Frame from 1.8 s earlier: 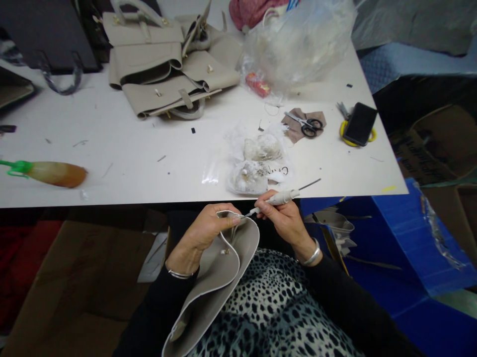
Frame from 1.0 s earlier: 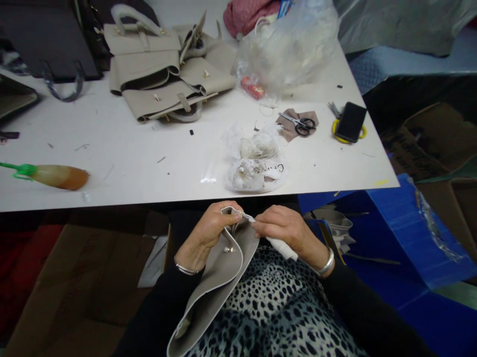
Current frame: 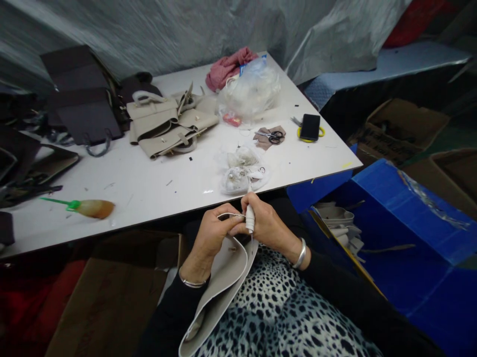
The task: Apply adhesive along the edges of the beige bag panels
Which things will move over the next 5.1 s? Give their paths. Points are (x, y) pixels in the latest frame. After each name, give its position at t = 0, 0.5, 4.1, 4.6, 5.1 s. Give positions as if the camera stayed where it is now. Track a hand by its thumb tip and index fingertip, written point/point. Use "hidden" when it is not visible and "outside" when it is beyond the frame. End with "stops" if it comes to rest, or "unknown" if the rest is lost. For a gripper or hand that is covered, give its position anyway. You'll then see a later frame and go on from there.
white-handled glue applicator: (250, 218) (248, 220) (424, 206) (403, 208) (353, 212)
beige bag panel: (221, 280) (222, 280) (354, 224) (342, 217) (332, 211)
beige bag panel: (200, 116) (200, 116) hidden hidden outside
right hand: (230, 227)/(246, 213) (228, 223)/(238, 221) (423, 195)/(418, 202) unknown

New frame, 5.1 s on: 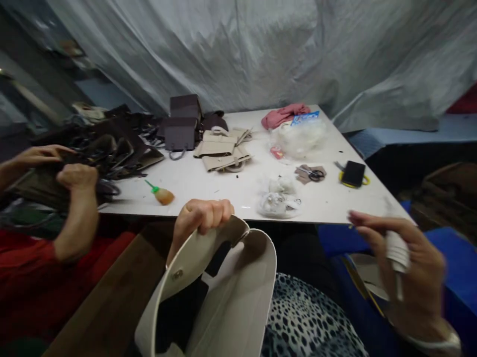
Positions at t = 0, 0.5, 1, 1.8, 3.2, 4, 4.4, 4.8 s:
white-handled glue applicator: (397, 250) (279, 238) (285, 247) (265, 239) (299, 208) stops
beige bag panel: (216, 293) (237, 279) (233, 286) (235, 271) (255, 257) (256, 260) (250, 262) (250, 266)
left hand: (199, 208)/(199, 235) (236, 212)/(229, 236) (198, 230)/(206, 241) (253, 242)/(250, 237) (272, 229)/(274, 233) (273, 231)/(273, 234) stops
right hand: (342, 231)/(352, 229) (257, 241)/(273, 231) (260, 244)/(260, 239) (249, 233)/(248, 237) (286, 203)/(286, 206) (288, 204)/(287, 206) (287, 204)/(286, 205) (286, 211)/(285, 219)

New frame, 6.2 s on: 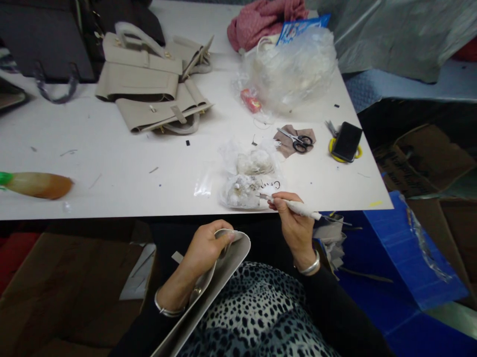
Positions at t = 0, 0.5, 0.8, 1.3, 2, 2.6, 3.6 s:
white-handled glue applicator: (297, 207) (279, 215) (281, 212) (277, 216) (276, 223) (263, 215) (315, 271)
beige bag panel: (212, 282) (207, 281) (205, 284) (197, 295) (197, 309) (202, 305) (205, 310)
left hand: (236, 234)/(233, 238) (231, 230)/(229, 234) (230, 231)/(228, 236) (230, 236)/(228, 238) (232, 243)/(231, 243) (235, 245)/(234, 246) (250, 249)/(244, 248)
right hand: (276, 200)/(273, 200) (259, 204)/(256, 204) (260, 202)/(257, 204) (258, 206)/(255, 206) (251, 226)/(249, 232) (242, 223)/(242, 231) (293, 251)/(281, 241)

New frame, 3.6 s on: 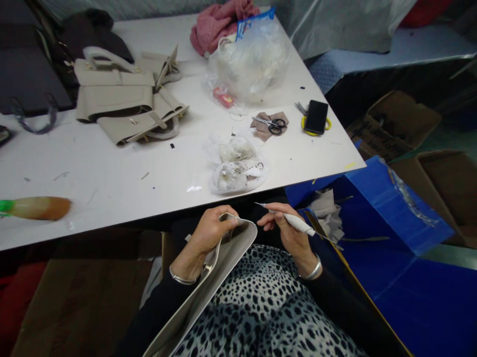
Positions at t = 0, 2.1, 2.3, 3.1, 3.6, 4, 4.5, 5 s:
white-handled glue applicator: (297, 223) (219, 233) (215, 237) (214, 304) (213, 283) (228, 257) (231, 241) (223, 251)
beige bag panel: (210, 276) (106, 327) (101, 342) (148, 289) (165, 281) (169, 280) (168, 291) (170, 299)
right hand: (276, 211)/(267, 207) (189, 236)/(217, 230) (190, 243)/(214, 231) (193, 293)/(196, 296) (197, 275)/(198, 280) (206, 256)/(211, 249) (204, 250)/(219, 240) (200, 255)/(209, 254)

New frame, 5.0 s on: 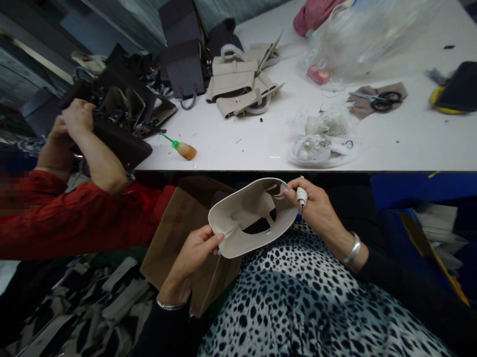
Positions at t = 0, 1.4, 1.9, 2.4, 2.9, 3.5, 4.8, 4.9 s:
white-handled glue applicator: (302, 196) (297, 201) (299, 198) (269, 193) (291, 183) (376, 156) (353, 151) (345, 155)
beige bag panel: (252, 217) (251, 217) (251, 216) (224, 255) (247, 229) (242, 191) (298, 198) (298, 199)
left hand: (226, 236)/(223, 239) (225, 233)/(224, 235) (218, 241)/(218, 241) (229, 211)/(250, 184) (281, 186)/(286, 178) (260, 147)/(257, 155) (321, 168)/(315, 175) (320, 168)/(315, 175)
right hand: (283, 192)/(287, 198) (279, 197)/(283, 200) (279, 193)/(283, 196) (241, 195)/(251, 197) (275, 178)/(276, 180) (359, 143)/(334, 142) (333, 144)/(328, 148) (327, 147)/(323, 150)

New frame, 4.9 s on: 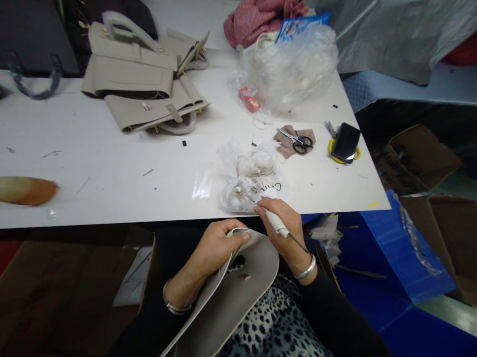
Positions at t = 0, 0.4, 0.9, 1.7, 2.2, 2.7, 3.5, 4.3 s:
white-handled glue applicator: (276, 222) (274, 227) (280, 220) (299, 219) (294, 220) (277, 213) (287, 215) (266, 233)
beige bag panel: (227, 290) (225, 292) (222, 299) (226, 310) (231, 311) (229, 307) (215, 300) (213, 304)
left hand: (253, 235)/(248, 239) (252, 236)/(247, 237) (252, 239)/(248, 239) (259, 249)/(256, 248) (260, 253)/(256, 254) (262, 259)/(258, 259) (239, 231)/(232, 231) (237, 233)/(232, 232)
right hand: (259, 210)/(255, 209) (257, 213)/(254, 210) (260, 209)/(259, 207) (278, 222)/(272, 231) (275, 229)/(269, 235) (260, 228)/(260, 239) (267, 207)/(263, 206) (254, 218)/(249, 214)

